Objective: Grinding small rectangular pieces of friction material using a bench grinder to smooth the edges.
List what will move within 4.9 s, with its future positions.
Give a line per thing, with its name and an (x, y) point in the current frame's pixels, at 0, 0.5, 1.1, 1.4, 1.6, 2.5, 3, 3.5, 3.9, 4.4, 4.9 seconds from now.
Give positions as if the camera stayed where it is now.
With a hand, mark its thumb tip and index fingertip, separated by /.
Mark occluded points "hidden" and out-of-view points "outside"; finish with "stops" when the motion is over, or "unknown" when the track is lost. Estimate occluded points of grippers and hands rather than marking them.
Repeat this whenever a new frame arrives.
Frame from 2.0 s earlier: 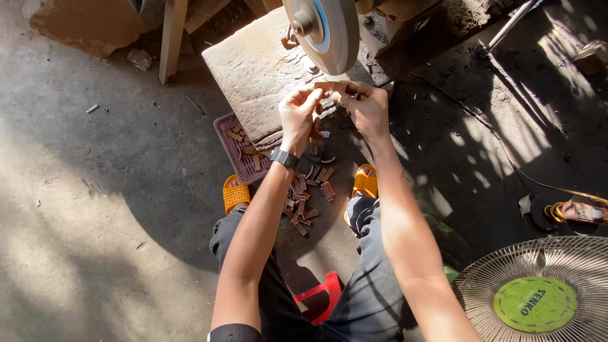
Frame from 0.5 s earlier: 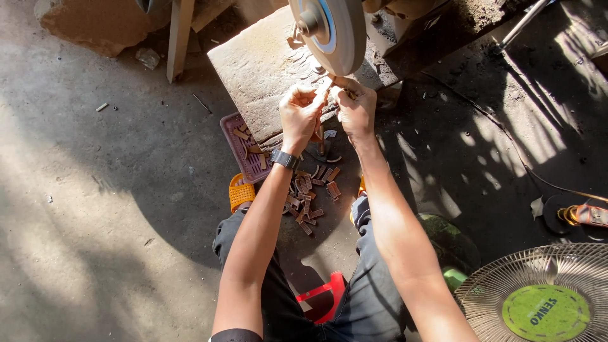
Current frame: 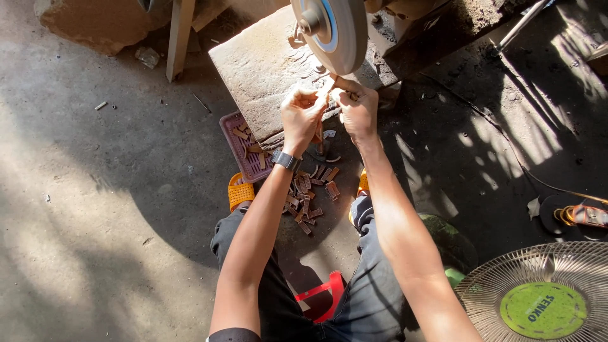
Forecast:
small brown friction piece: (328, 84) (331, 83) (315, 134) (322, 134) (335, 124) hidden hidden hidden hidden hidden hidden
small brown friction piece: hidden hidden hidden hidden hidden (335, 96) (339, 94) (342, 82) (335, 81) stops
left hand: (325, 95)/(317, 94) (330, 88)/(322, 89) (256, 106)/(282, 112) (276, 100)/(298, 103) (288, 98)/(306, 102) (342, 101)/(343, 103) (342, 100)/(344, 97) (347, 93)/(348, 87) (333, 99)/(336, 83) (336, 95)/(340, 89) (332, 98)/(338, 85)
right hand: (334, 91)/(331, 81) (339, 84)/(337, 84) (291, 145)/(298, 140) (304, 149)/(311, 145) (313, 131)/(318, 135) (362, 92)/(354, 95) (354, 87)/(354, 93) (345, 79)/(345, 82) (339, 79)/(340, 79) stops

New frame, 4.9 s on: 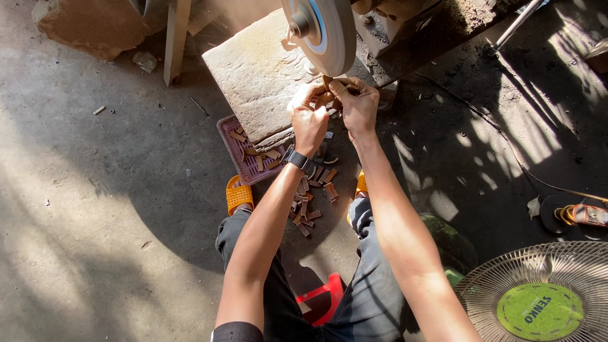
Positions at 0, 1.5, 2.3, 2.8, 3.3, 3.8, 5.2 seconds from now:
small brown friction piece: (328, 83) (324, 82) (329, 81) (319, 82) (317, 104) (320, 80) (329, 82)
bunch of smooth tan friction pieces: hidden hidden hidden hidden (329, 127) (334, 101) hidden
left hand: (325, 100)/(330, 86) (325, 95)/(329, 88) (330, 91)/(336, 84) (314, 96)/(320, 93) (311, 110)/(312, 111) (321, 85)/(323, 84) (329, 85)/(326, 83)
right hand: (332, 80)/(335, 82) (326, 80)/(329, 81) (334, 77)/(336, 81) (320, 81)/(323, 82) (317, 105)/(323, 108) (328, 74)/(332, 80) (335, 86)/(335, 75)

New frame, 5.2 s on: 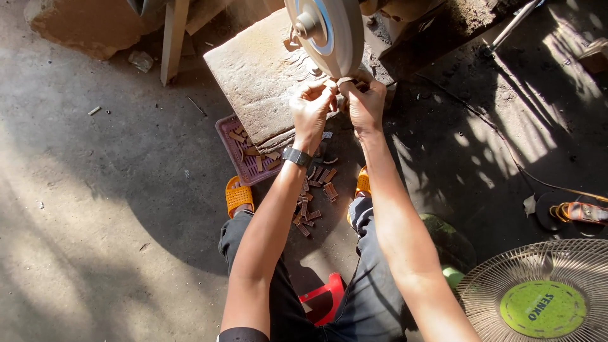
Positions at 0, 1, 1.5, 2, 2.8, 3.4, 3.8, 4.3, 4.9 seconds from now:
small brown friction piece: (334, 83) (325, 86) (320, 88) (323, 94) (313, 79) (334, 83) (325, 85) stops
bunch of smooth tan friction pieces: hidden (330, 112) (327, 117) (346, 120) (326, 97) (345, 103) (334, 108) (326, 111) (332, 120)
left hand: (334, 85)/(331, 84) (322, 95)/(317, 91) (315, 104)/(309, 101) (317, 101)/(317, 99) (310, 85)/(308, 84) (334, 85)/(330, 80) (324, 91)/(320, 89) (315, 97)/(310, 94) (315, 106)/(311, 100)
right hand: (340, 86)/(340, 75) (329, 96)/(328, 86) (319, 95)/(323, 87) (340, 104)/(338, 95) (329, 77)/(329, 79) (340, 82)/(340, 81) (335, 91)/(332, 82) (327, 93)/(325, 81) (322, 94)/(323, 93)

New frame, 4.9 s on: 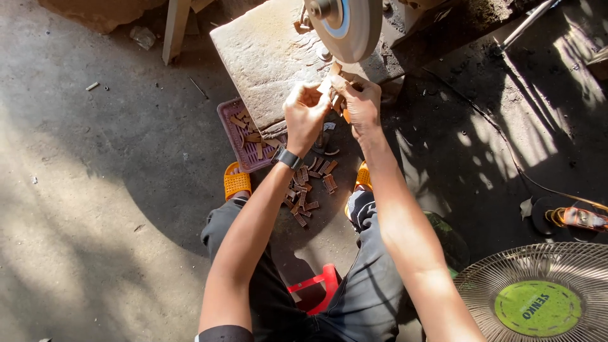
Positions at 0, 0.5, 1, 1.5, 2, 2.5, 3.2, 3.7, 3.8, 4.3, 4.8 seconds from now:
small brown friction piece: (333, 72) (327, 115) hidden hidden hidden hidden hidden hidden hidden hidden hidden
bunch of smooth tan friction pieces: (342, 108) (338, 124) (310, 179) hidden hidden hidden hidden hidden hidden hidden hidden
bunch of curved brown friction pieces: hidden hidden hidden hidden hidden (328, 161) (333, 158) (300, 167) (302, 164) (297, 165) (316, 162)
left hand: (326, 93)/(322, 86) (293, 129)/(296, 134) (269, 153)/(264, 151) (267, 154)/(250, 147) (259, 168)/(247, 160) (247, 173)/(238, 165) (254, 187)/(245, 175) (255, 184)/(243, 173) (241, 180)/(242, 173) (253, 184)/(244, 174) (242, 179)/(243, 173)
right hand: (334, 80)/(335, 79) (329, 116)/(330, 119) (306, 172)/(305, 175) (309, 108)/(311, 107) (298, 170)/(295, 161) (329, 153)/(336, 148) (331, 158)/(331, 155) (300, 170)/(299, 165) (301, 166)/(298, 163) (299, 162)/(292, 158) (308, 166)/(312, 166)

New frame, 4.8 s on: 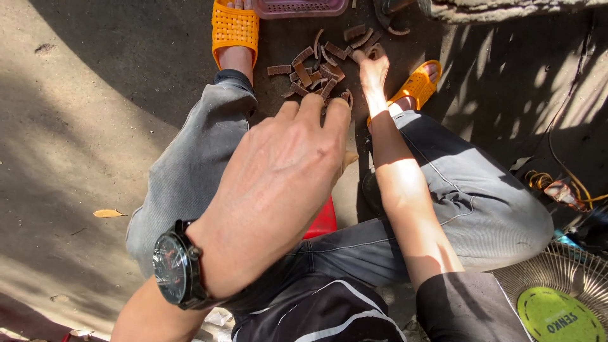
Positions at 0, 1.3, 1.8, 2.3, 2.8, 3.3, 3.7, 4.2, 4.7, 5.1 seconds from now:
bunch of curved brown friction pieces: (371, 53) hidden hidden (356, 83) (518, 95) (594, 96) (595, 107) outside outside outside
left hand: (326, 141)/(331, 128) (341, 158)/(334, 106) (345, 159)/(341, 93) (356, 112)/(328, 90) (569, 101)/(581, 86) outside outside outside outside outside
right hand: (356, 54)/(362, 58) (336, 84)/(334, 81) (326, 81)/(322, 76) (361, 89)/(360, 92) (460, 105)/(466, 85) (592, 113)/(563, 107) outside outside/(511, 9) outside outside

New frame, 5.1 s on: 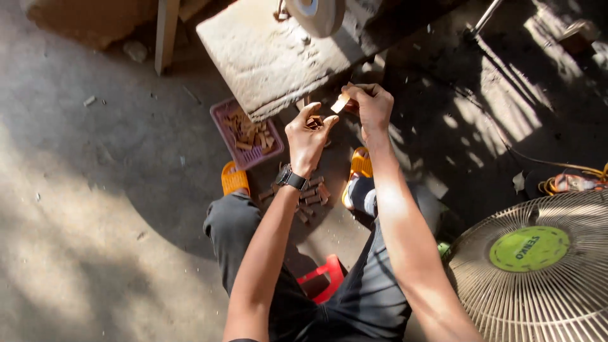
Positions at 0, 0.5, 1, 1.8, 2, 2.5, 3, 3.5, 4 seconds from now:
bunch of curved brown friction pieces: (314, 123) (316, 118) (308, 110) stops
small brown friction piece: (340, 103) (328, 103) (319, 92) stops
left hand: (336, 118)/(319, 105) (330, 116)/(330, 111) (321, 103)/(321, 99) stops
right hand: (348, 88)/(351, 87) (328, 98)/(335, 94) (321, 93)/(321, 92) stops

